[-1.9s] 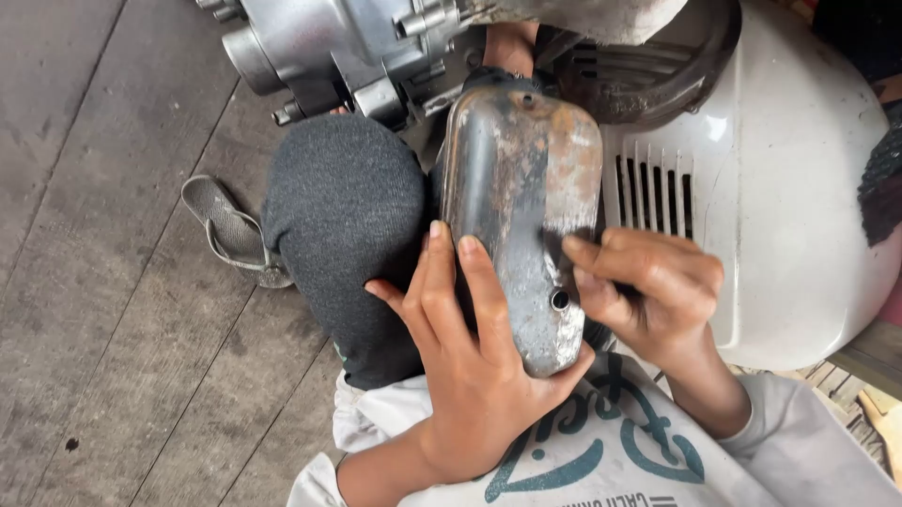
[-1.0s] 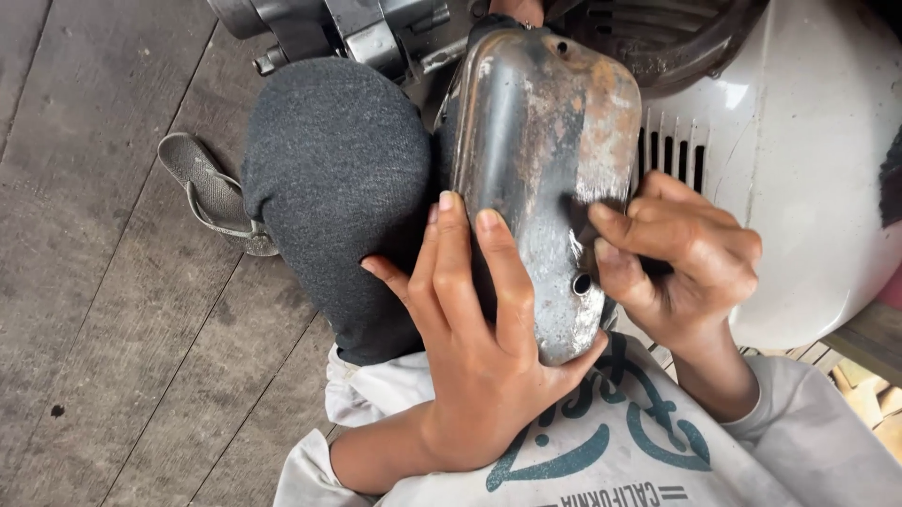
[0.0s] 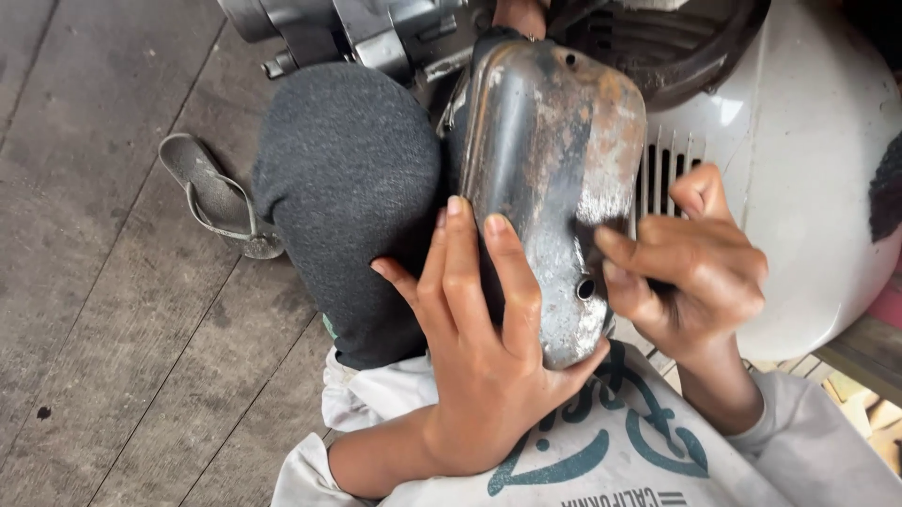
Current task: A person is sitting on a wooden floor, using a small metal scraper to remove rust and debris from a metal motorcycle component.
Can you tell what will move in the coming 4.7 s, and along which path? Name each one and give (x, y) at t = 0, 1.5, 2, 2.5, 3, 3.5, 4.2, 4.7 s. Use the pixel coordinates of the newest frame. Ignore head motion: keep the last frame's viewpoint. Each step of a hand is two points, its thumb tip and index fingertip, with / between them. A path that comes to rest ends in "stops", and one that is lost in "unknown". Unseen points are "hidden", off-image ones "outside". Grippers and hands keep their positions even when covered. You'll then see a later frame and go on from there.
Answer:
rusty metal cover: (551, 192) (555, 190) (551, 193) (550, 196) (556, 206) (557, 220) (553, 210) (554, 206)
small dark metal scraper: (592, 241) (597, 236) (587, 233) (592, 247) (691, 194) (739, 193) (595, 236) (694, 240)
left hand: (615, 311)/(511, 223) (621, 314)/(515, 221) (619, 310)/(510, 221) (621, 317)/(504, 226) (624, 326)/(499, 233) (618, 318)/(508, 248) (613, 306)/(502, 239) (626, 329)/(497, 238)
right hand: (607, 251)/(602, 253) (618, 252)/(626, 258) (600, 252)/(605, 242) (612, 268)/(615, 263) (704, 173)/(696, 142) (753, 176)/(760, 159) (616, 267)/(598, 253) (699, 229)/(735, 226)

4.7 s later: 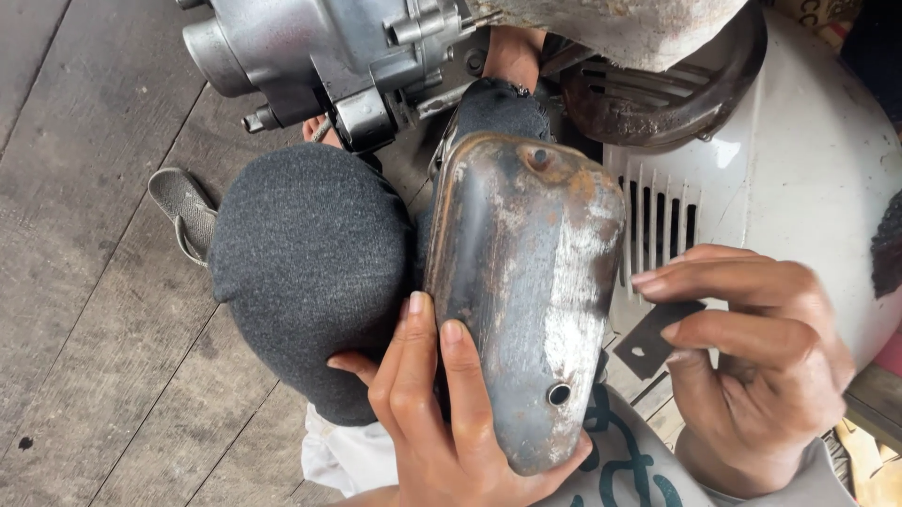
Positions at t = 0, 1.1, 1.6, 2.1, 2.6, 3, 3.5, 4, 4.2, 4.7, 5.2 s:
rusty metal cover: (524, 289) (533, 267) (533, 267) (539, 268) (533, 296) (529, 299) (528, 294) (527, 289) (527, 292) (533, 291) (531, 299)
small dark metal scraper: (657, 338) (567, 338) (566, 337) (570, 340) (567, 349) (573, 347) (576, 344) (578, 314) (576, 317) (588, 323) (582, 330)
left hand: (593, 412)/(462, 327) (590, 387)/(473, 315) (587, 375)/(477, 316) (595, 393)/(481, 316) (604, 415)/(480, 328) (587, 407)/(480, 328) (586, 407)/(485, 324) (587, 403)/(483, 319) (591, 403)/(483, 319) (598, 407)/(483, 318) (600, 412)/(487, 326)
right hand: (664, 323)/(694, 334) (564, 371)/(569, 377) (569, 360)/(575, 374) (574, 361)/(580, 379) (583, 364)/(566, 373) (603, 358)/(572, 371) (601, 362)/(579, 370) (606, 322)/(579, 337) (588, 321)/(579, 343) (602, 325)/(596, 354) (600, 339)/(591, 359)

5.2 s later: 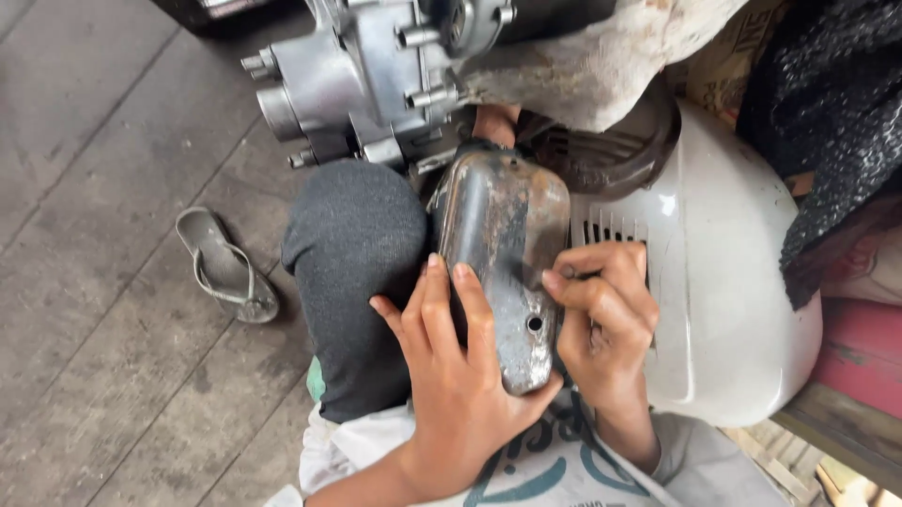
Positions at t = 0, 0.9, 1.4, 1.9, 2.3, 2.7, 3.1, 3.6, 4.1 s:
rusty metal cover: (503, 261) (500, 246) (502, 246) (500, 249) (494, 250) (504, 258) (543, 289) (579, 282) (655, 451)
small dark metal scraper: (541, 277) (538, 277) (534, 274) (529, 270) (524, 283) (664, 267) (654, 239) (729, 269) (830, 308)
left hand: (561, 363)/(470, 270) (550, 352)/(467, 263) (550, 348)/(466, 264) (549, 350)/(463, 264) (546, 359)/(459, 263) (540, 366)/(448, 279) (546, 397)/(477, 306) (492, 370)/(501, 342) outside
right hand: (555, 288)/(547, 294) (549, 280)/(548, 286) (552, 282)/(542, 277) (549, 276)/(534, 267) (547, 291)/(531, 283) (659, 269)/(673, 260) (661, 241)/(670, 229) (632, 219)/(659, 187) (831, 314)/(841, 299)

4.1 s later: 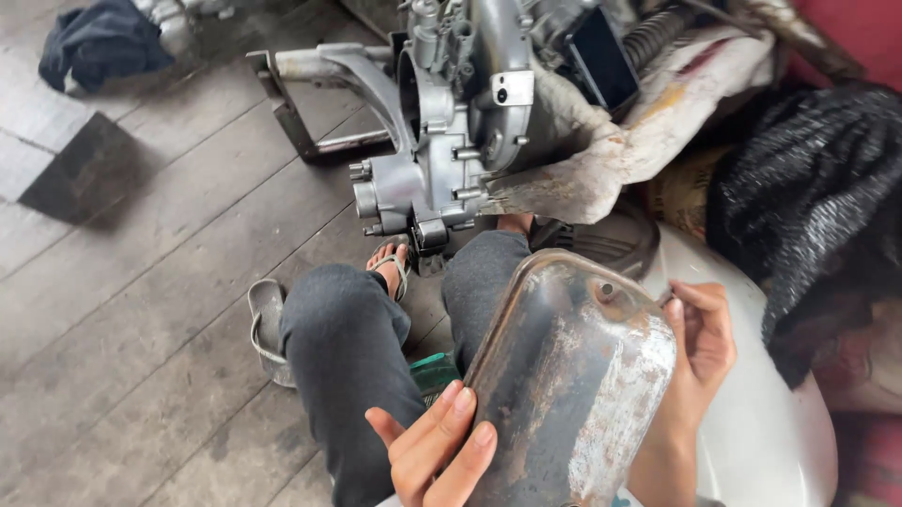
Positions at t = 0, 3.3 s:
rusty metal cover: (567, 387) outside
left hand: (480, 451)/(488, 431) outside
right hand: (667, 302)/(668, 290) outside/(811, 426)

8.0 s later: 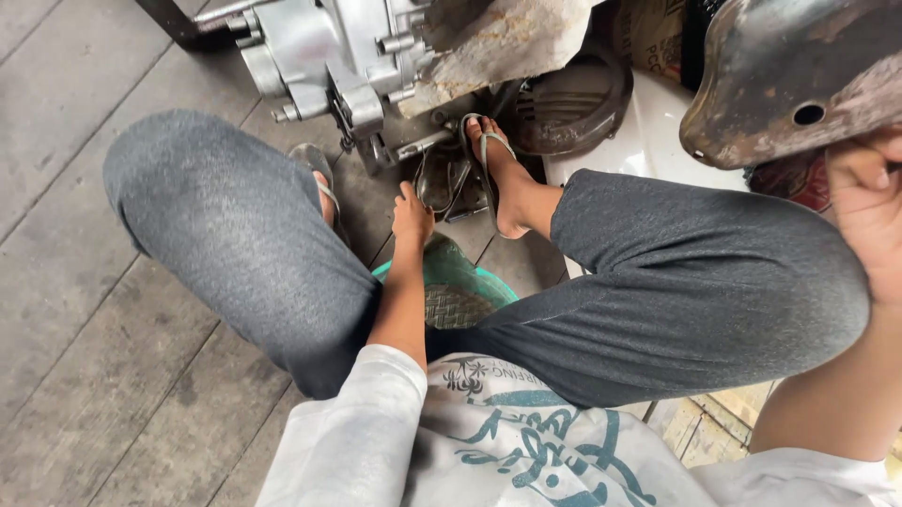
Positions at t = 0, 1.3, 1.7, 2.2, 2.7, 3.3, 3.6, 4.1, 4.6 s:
rusty metal cover: hidden (768, 68) (749, 107) (742, 136) (729, 145) (720, 128) (690, 101) (654, 103) (653, 97)
small dark metal scraper: hidden (852, 138) hidden hidden hidden hidden (782, 160) (746, 164) (745, 155)
metal tray-shaped part with wire: (448, 180) (395, 223) (375, 243) (384, 241) (391, 250) (324, 216) (270, 107) (277, 95) (252, 54)
left hand: (425, 211)/(410, 192) (352, 221)/(362, 207) (337, 235)/(338, 222) (342, 247)/(344, 232) (361, 258)/(353, 251) (277, 195)/(282, 195) (235, 83)/(253, 69) (261, 77)/(271, 50) (247, 55)/outside

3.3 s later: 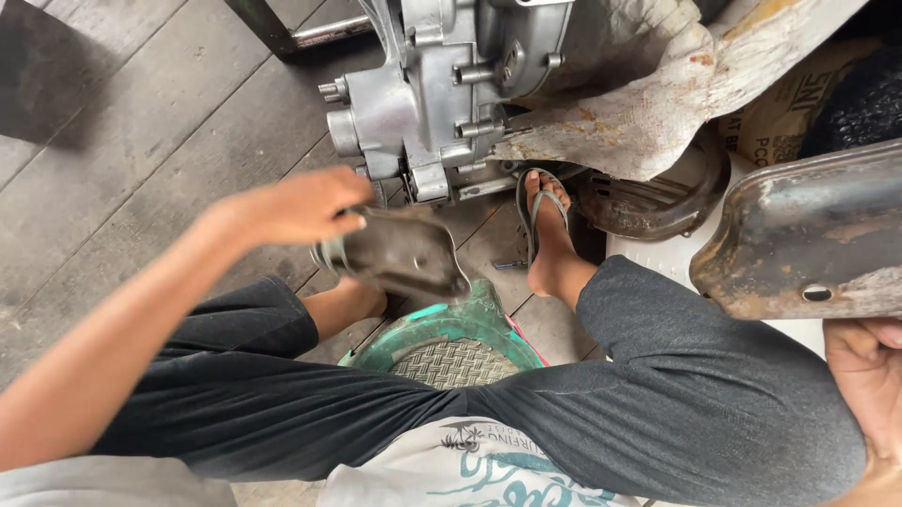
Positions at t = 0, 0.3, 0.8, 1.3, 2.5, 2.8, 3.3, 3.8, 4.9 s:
rusty metal cover: (815, 237) (789, 222) (749, 215) (749, 213) (869, 335) (865, 339) (878, 344) (879, 334) (878, 311)
small dark metal scraper: hidden (876, 315) (834, 312) (835, 306) hidden hidden hidden hidden hidden
metal tray-shaped part with wire: (395, 253) (364, 147) (372, 134) (360, 109) stops
small flat metal blade: (530, 238) (530, 238) (530, 238) (530, 238) (530, 238) (527, 243) (522, 252) (517, 261) (572, 169)
left hand: (354, 218)/(357, 215) (333, 109)/(350, 92) (356, 101)/(369, 75) (349, 87)/outside (497, 275)/(507, 260) (507, 258)/(522, 246) (530, 266)/(529, 242) (507, 267)/(518, 258) (542, 143)/(545, 144)
right hand: outside/(879, 261) (892, 298)/(858, 249) (827, 292)/(808, 275) (829, 295)/(812, 269) (523, 160)/(518, 205) (526, 162)/(518, 198) (522, 168)/(521, 194) (511, 162)/(542, 179) (543, 243)/(537, 206)

